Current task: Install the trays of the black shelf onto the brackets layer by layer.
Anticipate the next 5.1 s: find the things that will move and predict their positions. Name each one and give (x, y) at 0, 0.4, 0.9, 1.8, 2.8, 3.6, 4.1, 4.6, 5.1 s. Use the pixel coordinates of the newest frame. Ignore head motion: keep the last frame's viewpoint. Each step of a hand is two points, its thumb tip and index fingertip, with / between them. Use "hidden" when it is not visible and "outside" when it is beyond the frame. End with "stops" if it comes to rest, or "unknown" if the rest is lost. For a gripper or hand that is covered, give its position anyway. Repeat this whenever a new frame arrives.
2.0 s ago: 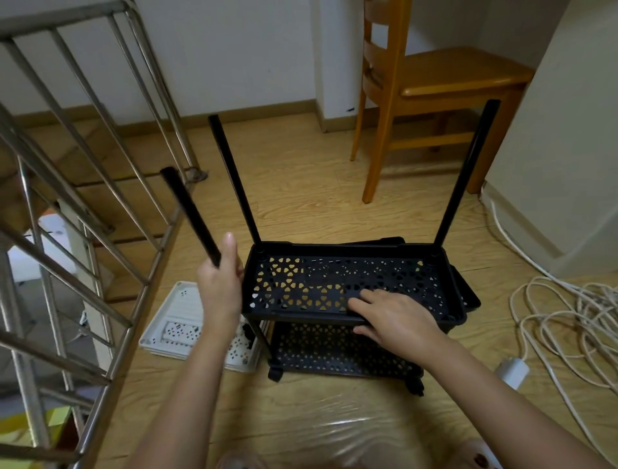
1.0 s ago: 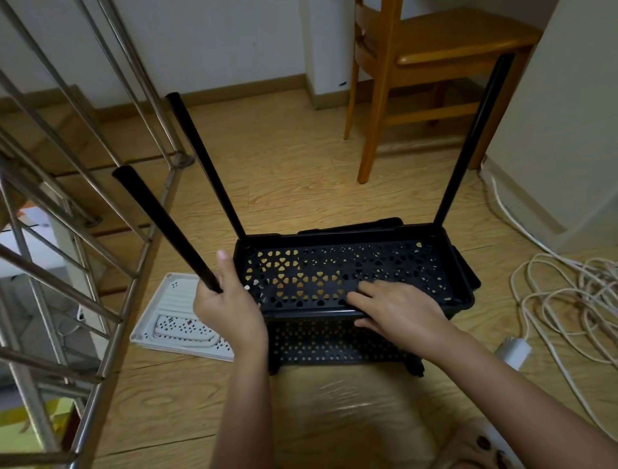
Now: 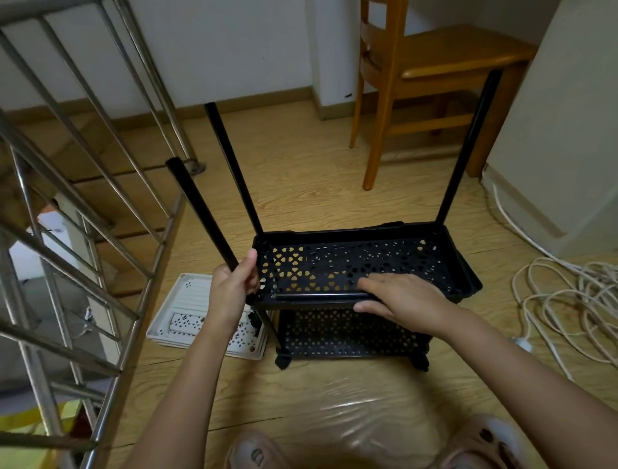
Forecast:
black wheeled shelf cart: (357, 270) (358, 273) (360, 271) (357, 268) (351, 273) (353, 272) (343, 258) (350, 234) (354, 235)
black support pole: (212, 230) (219, 228) (215, 221) (215, 221) (215, 221) (215, 221) (209, 200) (242, 149) (249, 146)
black support pole: hidden (501, 179) (570, 193) (525, 189) (520, 200) (519, 207) (479, 196) (429, 192) (410, 198)
black perforated tray: (471, 276) (471, 276) (471, 276) hidden hidden hidden hidden (422, 278) (433, 301)
left hand: (258, 250)/(245, 282) (269, 283)/(251, 299) (402, 311)/(386, 279) (387, 296)/(378, 299) (389, 302)/(381, 298) (402, 301)/(394, 301) (376, 292)/(364, 287) (355, 266)/(349, 263) (348, 269)/(349, 260)
right hand: (354, 305)/(356, 288) (454, 217)/(448, 223) (521, 195)/(531, 241) (472, 207)/(490, 240) (450, 239)/(481, 268) (456, 259)/(480, 265) (419, 275)/(452, 271) (437, 302)/(435, 287) (436, 316)/(433, 312)

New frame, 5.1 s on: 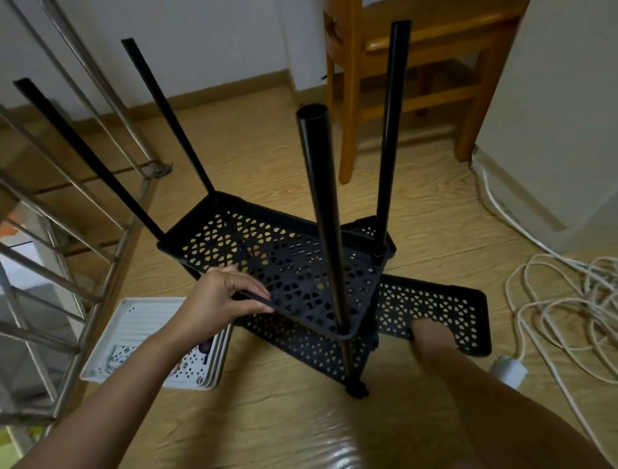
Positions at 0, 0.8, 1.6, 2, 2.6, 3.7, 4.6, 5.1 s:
black wheeled shelf cart: (282, 263) (243, 256) (254, 277) stops
black support pole: (93, 161) outside outside stops
black support pole: (328, 222) (326, 177) (369, 182) stops
black perforated tray: (415, 311) (416, 168) outside (123, 34) (157, 79) (162, 89) (170, 96) (177, 92)
left hand: (275, 309)/(278, 295) (278, 300)/(270, 291) outside/(9, 26) outside/(7, 64) outside outside outside outside
right hand: (415, 334)/(411, 329) (427, 175)/(444, 178) (253, 24)/outside outside outside outside outside/(347, 5) outside

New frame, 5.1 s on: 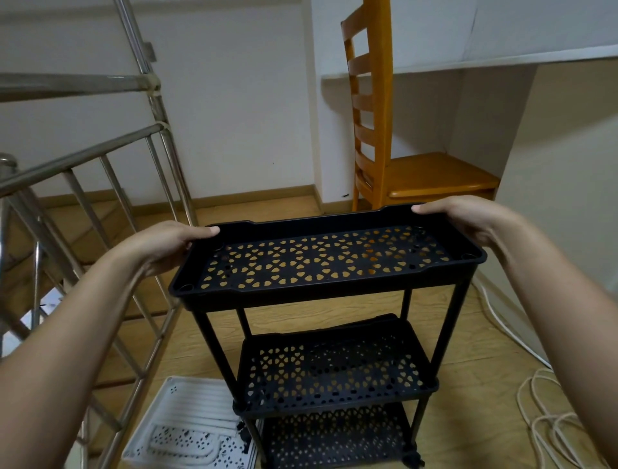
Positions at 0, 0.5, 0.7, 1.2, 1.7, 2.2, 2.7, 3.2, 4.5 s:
left hand: (221, 235)/(222, 244) (221, 232)/(223, 242) (219, 234)/(222, 241) (223, 230)/(220, 239) (222, 233)/(223, 239) (222, 226)/(230, 242) (227, 223)/(230, 242) (192, 295)/(212, 283) (223, 306)/(206, 244)
right hand: (410, 211)/(417, 223) (410, 209)/(413, 221) (407, 206)/(414, 219) (411, 207)/(422, 214) (413, 207)/(411, 215) (420, 209)/(415, 217) (382, 190)/(379, 179) (241, 280)/(204, 262) (243, 280)/(210, 260)

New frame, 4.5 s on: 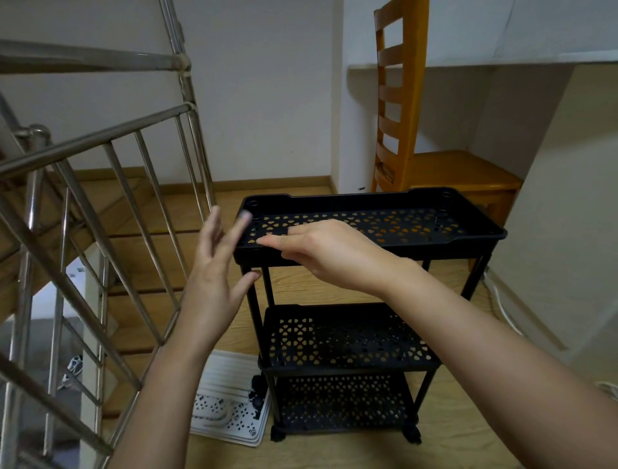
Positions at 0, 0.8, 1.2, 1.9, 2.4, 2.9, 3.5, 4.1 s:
black perforated tray: (365, 228) (358, 228) (364, 227) (348, 223) (351, 218) (351, 220) (350, 218) (340, 215)
left hand: (259, 273)/(250, 214) (247, 267)/(255, 244) (276, 277)/(268, 233) (467, 246)/(484, 212) (452, 246)/(471, 218) (457, 258)/(471, 216) (216, 239)/(219, 225) (241, 249)/(254, 249)
right hand: (282, 249)/(253, 229) (481, 268)/(456, 239) (480, 270)/(450, 234) (463, 265)/(445, 269) (459, 255)/(442, 266) (460, 255)/(448, 258) (289, 227)/(278, 201) (249, 232)/(231, 223)

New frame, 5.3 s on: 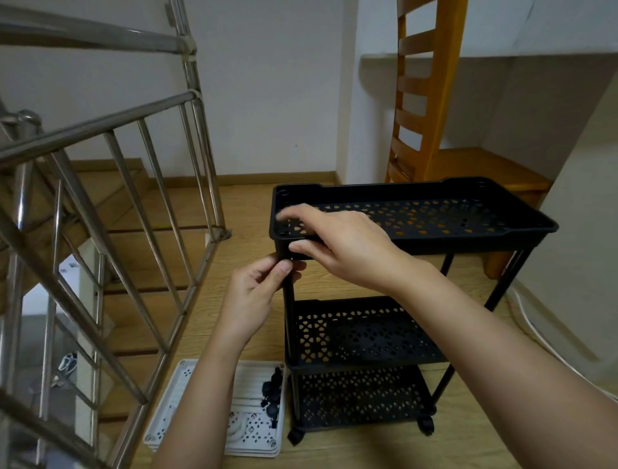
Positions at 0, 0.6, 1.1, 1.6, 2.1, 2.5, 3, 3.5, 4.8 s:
black perforated tray: (404, 219) (410, 221) (406, 218) (405, 226) (406, 226) (410, 228) (386, 228) (394, 231) (380, 234)
left hand: (290, 263)/(301, 253) (290, 267)/(301, 257) (284, 228)/(287, 207) (284, 216)/(295, 215) (284, 226)/(295, 220) (283, 229)/(296, 219) (283, 190)/(291, 201) (365, 168)/(340, 170) (508, 197)/(488, 215)
right hand: (290, 240)/(276, 219) (288, 246)/(272, 226) (310, 181)/(298, 168) (286, 194)/(275, 194) (287, 195)/(275, 191) (291, 200)/(278, 196) (397, 185)/(403, 188) (511, 175)/(485, 185) (502, 225)/(506, 229)

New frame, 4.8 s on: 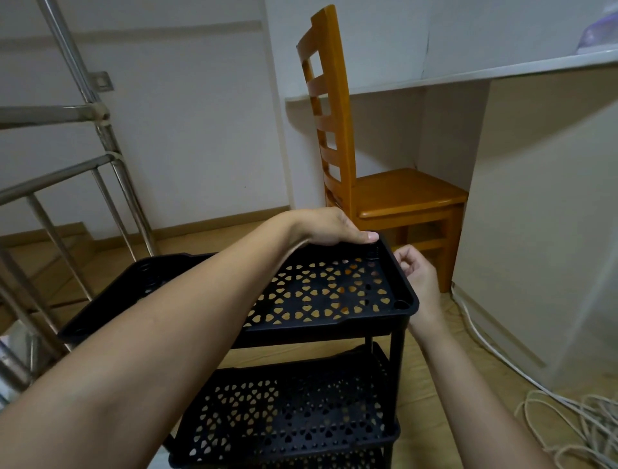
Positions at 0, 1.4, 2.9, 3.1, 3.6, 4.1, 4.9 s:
black perforated tray: (253, 292) (255, 292) (247, 293) (247, 298) (241, 296) (239, 301) (243, 297)
left hand: (376, 233)/(362, 254) (375, 234)/(357, 254) (378, 235)/(360, 251) (382, 237)/(359, 251) (379, 236)/(376, 228) (393, 335)/(404, 241) (373, 317)/(404, 240)
right hand: (378, 262)/(384, 265) (372, 266)/(382, 270) (397, 315)/(385, 308) (406, 288)/(385, 288) (396, 341)/(396, 312) (391, 342)/(392, 317) (391, 331)/(373, 322)

